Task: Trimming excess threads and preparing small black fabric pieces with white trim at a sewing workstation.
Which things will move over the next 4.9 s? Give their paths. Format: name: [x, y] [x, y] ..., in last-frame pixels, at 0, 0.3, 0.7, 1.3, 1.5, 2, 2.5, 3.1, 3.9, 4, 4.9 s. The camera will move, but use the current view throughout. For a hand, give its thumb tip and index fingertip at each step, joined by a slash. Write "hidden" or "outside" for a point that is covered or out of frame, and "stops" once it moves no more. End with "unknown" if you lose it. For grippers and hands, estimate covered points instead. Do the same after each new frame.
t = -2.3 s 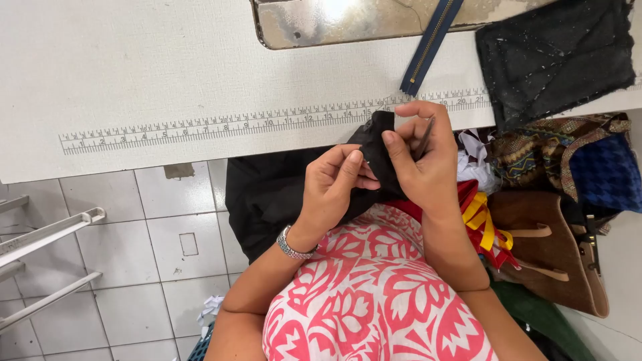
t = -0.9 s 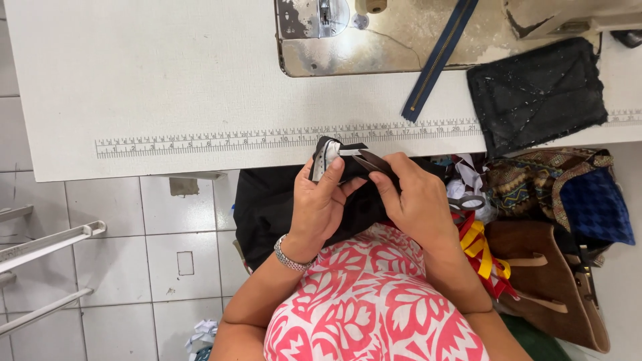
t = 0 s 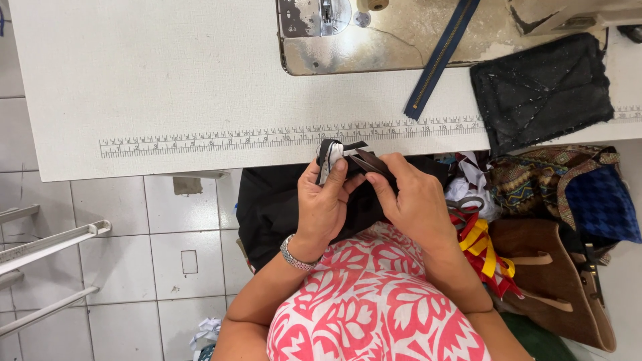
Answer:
left hand: [344, 158]/[342, 156] [347, 160]/[345, 160] [346, 167]/[347, 168] [330, 166]/[334, 165] [331, 165]/[334, 167] [332, 165]/[336, 166] [337, 169]/[341, 171] [339, 172]/[343, 172] [346, 170]/[327, 151] [346, 170]/[328, 151] [357, 180]/[331, 162]
right hand: [368, 173]/[379, 167] [367, 171]/[375, 165] [364, 170]/[369, 165] [370, 176]/[377, 166] [369, 176]/[377, 167] [370, 177]/[376, 167] [367, 176]/[373, 167] [383, 174]/[380, 167] [366, 180]/[373, 172] stops

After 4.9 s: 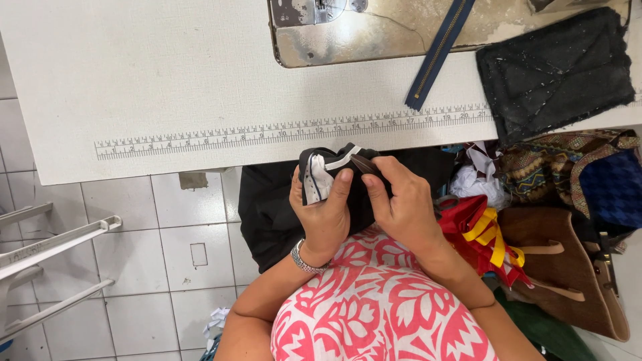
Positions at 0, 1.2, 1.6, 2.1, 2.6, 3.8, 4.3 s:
left hand: [356, 176]/[328, 158] [349, 172]/[329, 180] [346, 171]/[326, 180] [340, 168]/[325, 174] [307, 172]/[307, 168] [346, 169]/[312, 159] [351, 173]/[316, 165]
right hand: [367, 174]/[366, 168] [368, 179]/[372, 169] [364, 174]/[366, 165] [370, 177]/[365, 167] [368, 177]/[370, 179] [362, 181]/[364, 178] [364, 184]/[360, 194]

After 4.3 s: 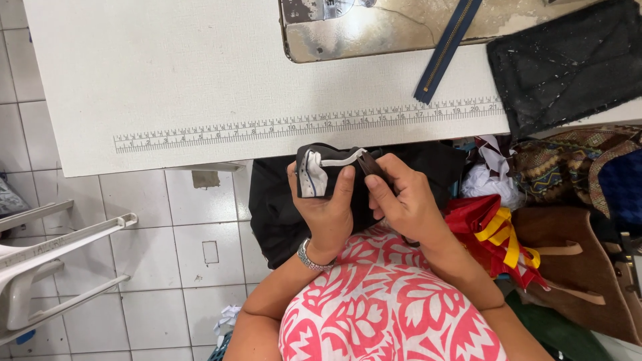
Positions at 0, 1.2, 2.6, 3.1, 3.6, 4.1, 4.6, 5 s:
black-handled scissors: [371, 166] [375, 175] [372, 172] [370, 170] [377, 168] [372, 173] [373, 173] [390, 165]
left hand: [358, 166]/[323, 158] [360, 167]/[322, 156] [364, 170]/[325, 162] [359, 164]/[326, 158] [343, 160]/[295, 149] [340, 169]/[283, 161] [348, 175]/[329, 173] [344, 176]/[309, 167]
right hand: [371, 176]/[367, 186] [372, 183]/[375, 179] [371, 179]/[370, 181] [368, 176]/[364, 173] [379, 173]/[369, 173] [367, 181]/[369, 173] [374, 183]/[367, 182] [391, 172]/[378, 174]

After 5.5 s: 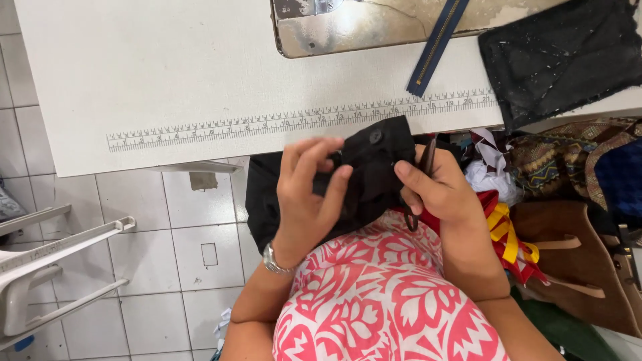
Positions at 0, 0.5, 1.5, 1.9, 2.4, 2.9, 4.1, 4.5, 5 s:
black trousers with white-lined waistband: [361, 191] [355, 192] [368, 195] [371, 200] [368, 200] [363, 200] [359, 205] [344, 189] [346, 187]
black-handled scissors: [424, 165] [415, 162] [406, 182] [400, 182] [399, 187] [390, 188] [412, 176] [427, 171] [393, 166]
left hand: [347, 165]/[339, 138] [351, 154]/[359, 166] [361, 175]/[357, 182] [364, 177]/[362, 176] [355, 174]/[357, 173] [347, 171]/[353, 173] [363, 193]/[359, 195] [335, 152]/[336, 158] [331, 141]/[337, 153]
right hand: [399, 165]/[393, 177] [389, 160]/[374, 167] [375, 170]/[376, 176] [377, 171]/[392, 184] [369, 172]/[386, 190] [367, 170]/[378, 186] [376, 169]/[374, 172] [395, 156]/[395, 150] [364, 146]/[356, 140]

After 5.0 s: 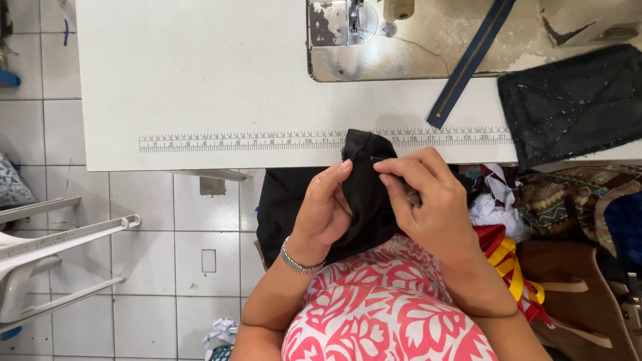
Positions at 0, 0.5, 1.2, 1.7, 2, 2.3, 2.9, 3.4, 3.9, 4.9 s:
black trousers with white-lined waistband: [363, 209] [371, 205] [365, 202] [356, 206] [356, 205] [356, 206] [363, 210] [362, 207] [371, 172] [376, 157]
black-handled scissors: [412, 194] [410, 183] [389, 174] [376, 169] [372, 168] [371, 170] [379, 166] [380, 171] [425, 63] [395, 37]
left hand: [351, 163]/[356, 175] [357, 169]/[364, 171] [347, 156]/[356, 163] [334, 157]/[347, 162] [333, 161]/[346, 167] [333, 170]/[343, 185] [344, 171]/[353, 191] [355, 157]/[353, 170] [359, 27]/[366, 30] [364, 20]/[367, 29]
right hand: [385, 172]/[378, 165] [385, 164]/[378, 160] [438, 174]/[410, 182] [372, 172]/[381, 170] [365, 173]/[378, 170] [366, 176]/[380, 172] [373, 173]/[385, 171] [376, 177]/[386, 173] [416, 64]/[429, 71] [386, 38]/[396, 41]

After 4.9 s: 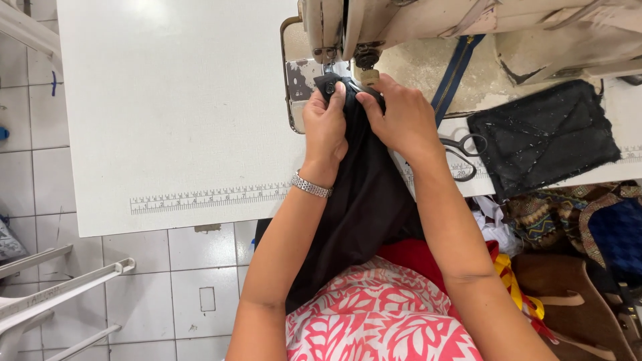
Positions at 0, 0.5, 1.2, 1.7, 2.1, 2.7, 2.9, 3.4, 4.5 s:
black-handled scissors: [369, 93] [369, 95] [371, 96] [371, 97] [371, 98] [378, 97] [374, 94] [366, 100] [384, 104]
left hand: [340, 78]/[343, 85] [339, 79]/[344, 87] [340, 82]/[345, 90] [341, 81]/[346, 89] [345, 82]/[347, 89] [348, 85]/[351, 91] [353, 84]/[350, 95] [350, 94]/[348, 99] [336, 90]/[342, 99]
right hand: [361, 95]/[371, 95] [362, 97]/[374, 96] [362, 98]/[372, 96] [362, 99]/[372, 95] [361, 99]/[371, 97] [363, 94]/[381, 108] [361, 95]/[369, 96] [361, 107]/[370, 108] [374, 102]/[380, 103]

